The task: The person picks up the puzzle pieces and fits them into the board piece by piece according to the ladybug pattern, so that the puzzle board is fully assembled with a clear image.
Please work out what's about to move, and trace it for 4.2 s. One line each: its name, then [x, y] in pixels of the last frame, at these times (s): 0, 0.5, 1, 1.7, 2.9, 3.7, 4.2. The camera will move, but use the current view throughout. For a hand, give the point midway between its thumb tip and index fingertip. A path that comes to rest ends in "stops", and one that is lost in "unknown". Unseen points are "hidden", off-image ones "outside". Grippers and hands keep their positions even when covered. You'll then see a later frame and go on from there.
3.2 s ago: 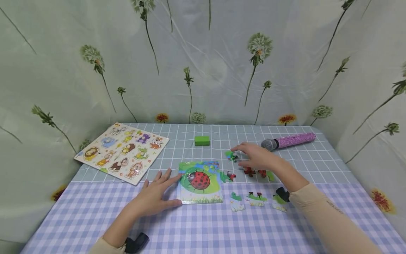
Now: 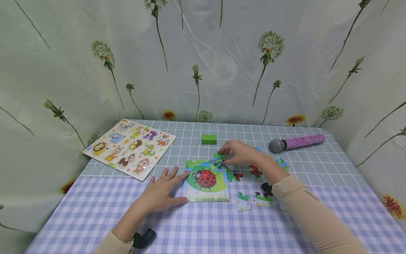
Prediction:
green corner puzzle piece with ladybug antenna: [219, 160] [212, 164] [206, 168] [199, 170] [193, 167] stops
right hand: [219, 160] [212, 164] [207, 168] [202, 169] [195, 170] stops

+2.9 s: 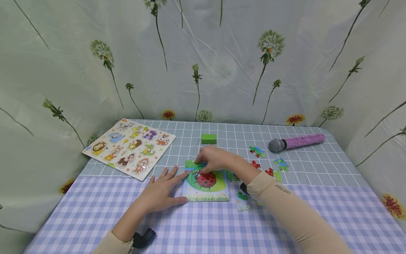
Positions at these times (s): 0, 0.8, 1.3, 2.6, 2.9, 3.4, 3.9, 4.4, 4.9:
right hand: [195, 170] [193, 170] [193, 171] [196, 168] [211, 160] [232, 154] [246, 151] [255, 150] [261, 147]

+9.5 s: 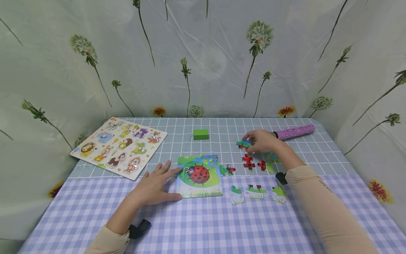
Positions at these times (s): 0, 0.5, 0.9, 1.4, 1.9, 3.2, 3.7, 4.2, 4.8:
green and blue puzzle piece with red tab: [244, 144] [234, 145] [224, 149] [212, 156] [202, 162] [198, 163] stops
right hand: [243, 146] [233, 147] [222, 150] [209, 158] [201, 165] [196, 166] stops

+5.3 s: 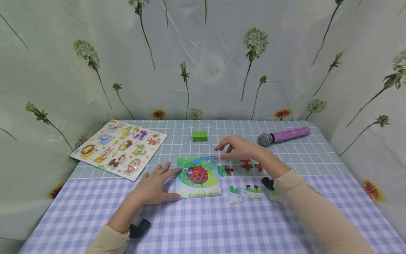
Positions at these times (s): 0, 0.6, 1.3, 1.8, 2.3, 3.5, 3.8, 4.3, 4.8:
left hand: [179, 183] [178, 184] [180, 178] [191, 177] [192, 179] unknown
right hand: [216, 156] [247, 153] [272, 155] [275, 157] [274, 158] stops

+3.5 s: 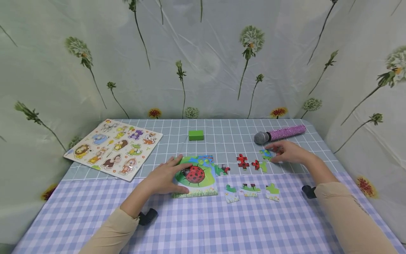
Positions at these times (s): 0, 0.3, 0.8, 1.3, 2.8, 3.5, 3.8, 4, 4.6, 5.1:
blue and green corner puzzle piece: [268, 154] [268, 154] [268, 154] [268, 155] [269, 155] [259, 155] [249, 156] [244, 157] [228, 159] [217, 161]
right hand: [267, 156] [269, 156] [269, 157] [268, 157] [269, 157] [258, 156] [250, 157] [244, 158] [227, 160] [216, 162]

